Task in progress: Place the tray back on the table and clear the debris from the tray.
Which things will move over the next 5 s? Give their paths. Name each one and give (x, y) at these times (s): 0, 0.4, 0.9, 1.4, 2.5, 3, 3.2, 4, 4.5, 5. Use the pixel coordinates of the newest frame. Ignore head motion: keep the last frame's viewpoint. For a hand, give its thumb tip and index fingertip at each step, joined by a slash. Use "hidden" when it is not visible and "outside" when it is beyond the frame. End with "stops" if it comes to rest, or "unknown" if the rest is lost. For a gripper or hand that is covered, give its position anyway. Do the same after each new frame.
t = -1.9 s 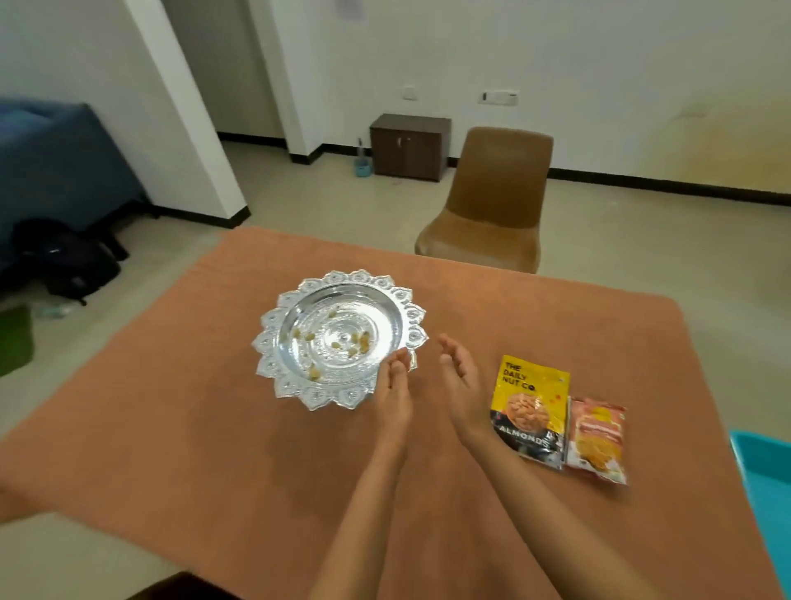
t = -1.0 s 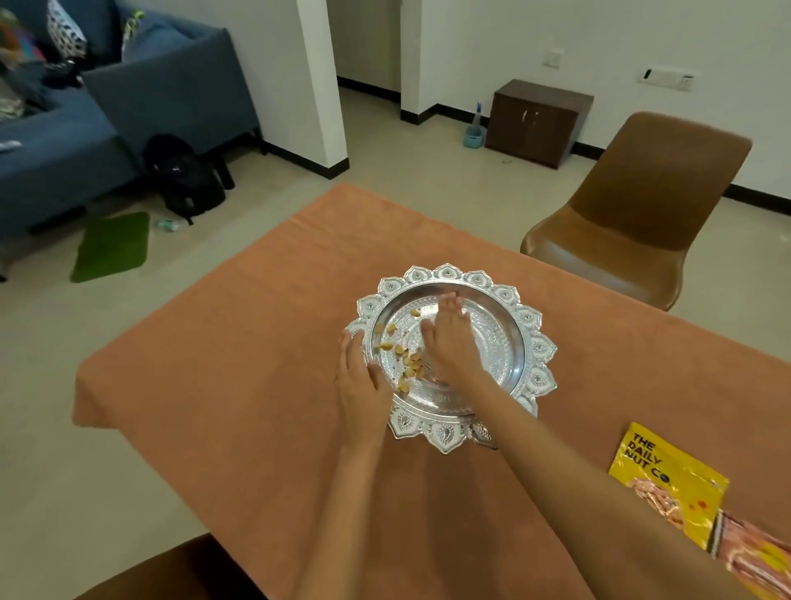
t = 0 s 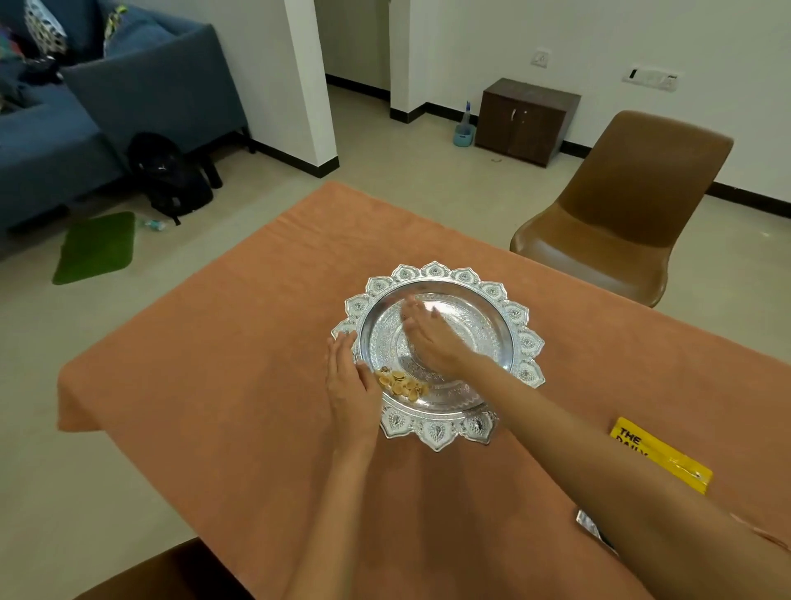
bunch of nut shell debris: (402, 384) (402, 384) (385, 377) (394, 391) (414, 390) (396, 359) (397, 365) (343, 394) stops
left hand: (357, 364)/(352, 333) (355, 364)/(351, 333) (354, 362)/(351, 332) (354, 362)/(352, 333) (376, 344)/(388, 327) (399, 339)/(399, 344) (395, 338)/(404, 340) (332, 363)/(343, 357) (337, 365)/(351, 358) (339, 364)/(356, 356)
right hand: (403, 321)/(402, 301) (418, 355)/(403, 331) (390, 389)/(393, 354) (423, 396)/(375, 373) (419, 373)/(422, 377) (400, 351)/(388, 353) (402, 347)/(388, 342) (387, 385)/(385, 353) (422, 394)/(381, 385) (408, 390)/(405, 390)

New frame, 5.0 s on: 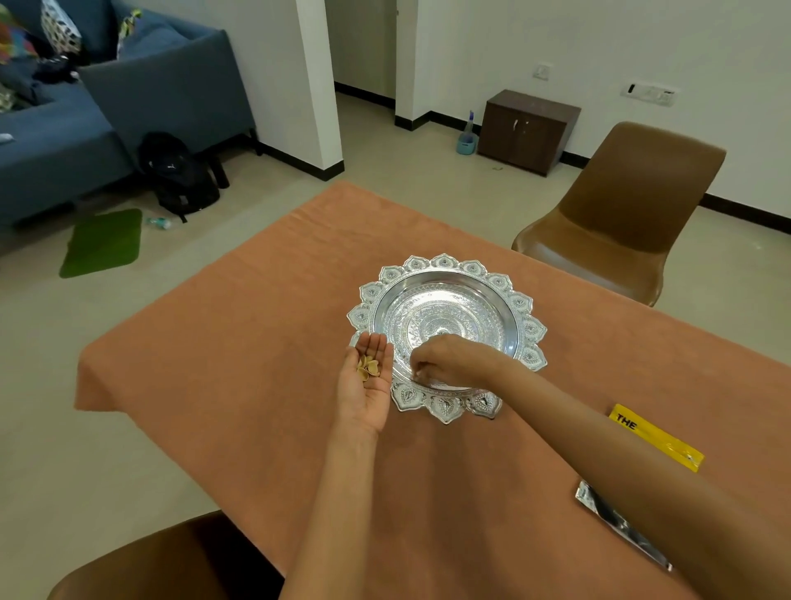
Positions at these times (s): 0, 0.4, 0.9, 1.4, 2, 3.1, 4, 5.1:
right hand: (421, 370)/(417, 371) (390, 344)/(386, 340) (439, 343)/(436, 341) (436, 381)/(442, 345) (423, 373)/(429, 346) (448, 373)/(419, 362) (398, 352)/(385, 331) (431, 374)/(416, 353)

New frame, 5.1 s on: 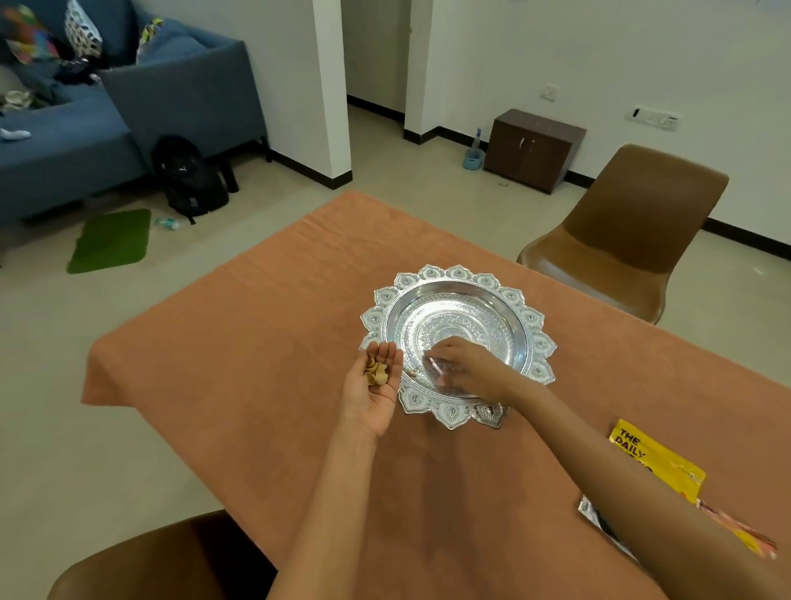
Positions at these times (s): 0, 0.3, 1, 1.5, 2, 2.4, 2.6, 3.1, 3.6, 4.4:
bunch of nut shell debris: (377, 372) (381, 374) (376, 368) (376, 366) (374, 384) (374, 379) (375, 377) (376, 378) (382, 381) outside
left hand: (369, 346)/(382, 345) (373, 347)/(387, 347) (373, 344)/(392, 336) (372, 345)/(387, 340) (375, 354)/(366, 359) (374, 352)/(366, 359) (375, 351)/(367, 357) (376, 350)/(369, 357) (386, 361)/(380, 367) outside
right hand: (439, 380)/(425, 359) (414, 374)/(404, 365) (416, 334)/(414, 338) (389, 354)/(388, 351) (432, 369)/(420, 342) (407, 381)/(399, 354) (411, 382)/(403, 365) (414, 374)/(421, 390) (466, 355)/(457, 368) outside

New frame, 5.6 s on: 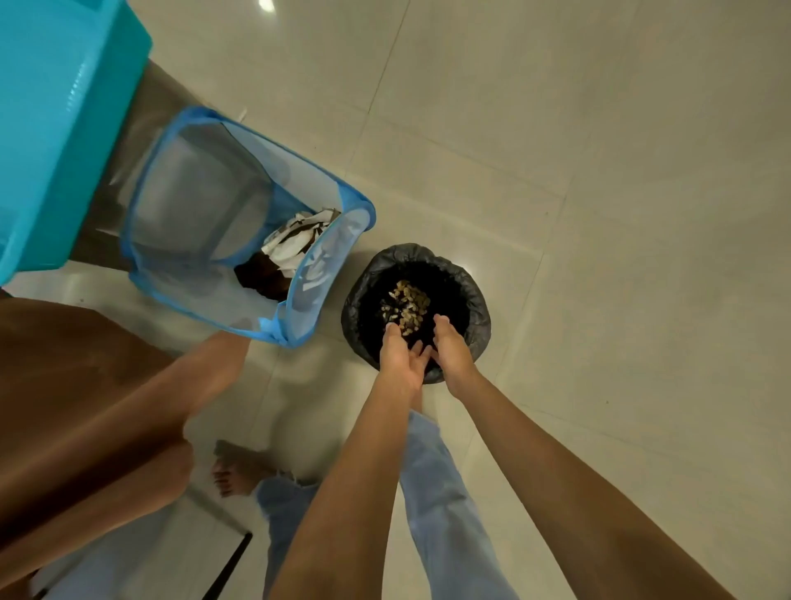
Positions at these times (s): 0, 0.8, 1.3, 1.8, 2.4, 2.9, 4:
left hand: (398, 324)/(402, 331) (418, 314)/(418, 317) (259, 302)/(287, 297) unknown
right hand: (438, 319)/(431, 316) (423, 304)/(423, 293) (315, 225)/(298, 203) unknown

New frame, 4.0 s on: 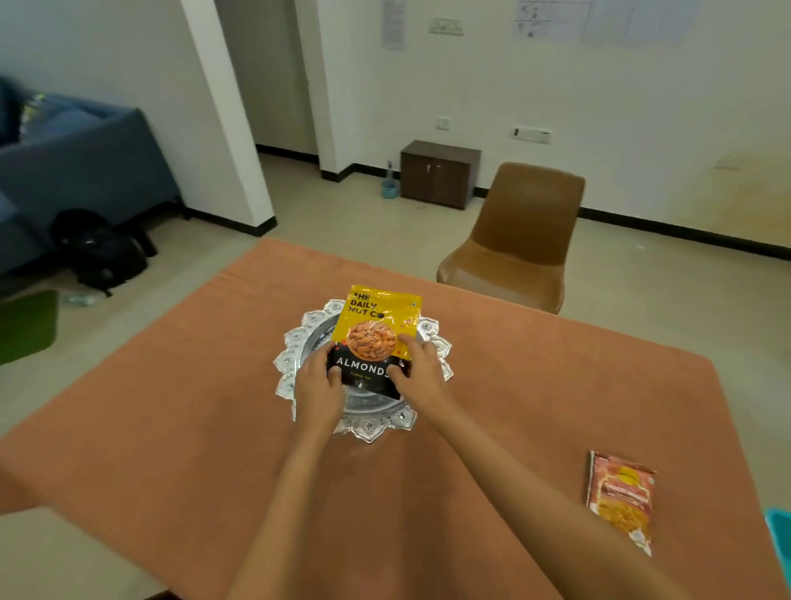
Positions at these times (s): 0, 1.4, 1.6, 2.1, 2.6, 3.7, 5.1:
yellow and black almonds packet: (374, 340) (343, 356) stops
small orange snack packet: (622, 500) (610, 494) (611, 493) (467, 355) (384, 362) (376, 366) (376, 366)
left hand: (329, 368)/(328, 342) (600, 502)/(590, 472) (606, 492)/(578, 459) (443, 356)/(446, 327) (377, 364)/(373, 337) (494, 480)/(485, 448) (546, 470)/(525, 441)
right hand: (388, 366)/(396, 336) (612, 502)/(659, 488) (607, 500)/(646, 477) (460, 363)/(508, 325) (388, 360)/(393, 325) (516, 460)/(513, 426) outside

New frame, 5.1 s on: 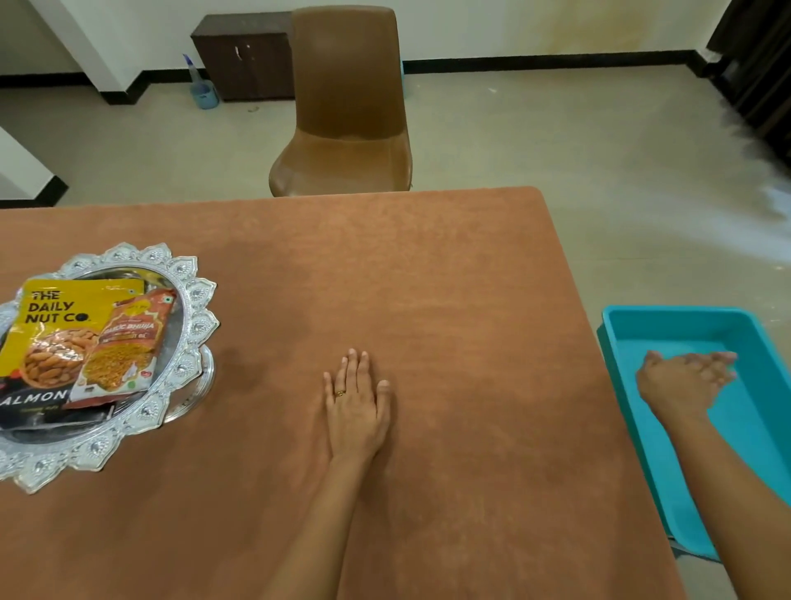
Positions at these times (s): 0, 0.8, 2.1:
left hand: (381, 379)/(362, 353) (383, 432)/(373, 396) (251, 581)/(239, 519)
right hand: (647, 352)/(683, 347) (484, 407)/(488, 367) (631, 575)/(650, 536)

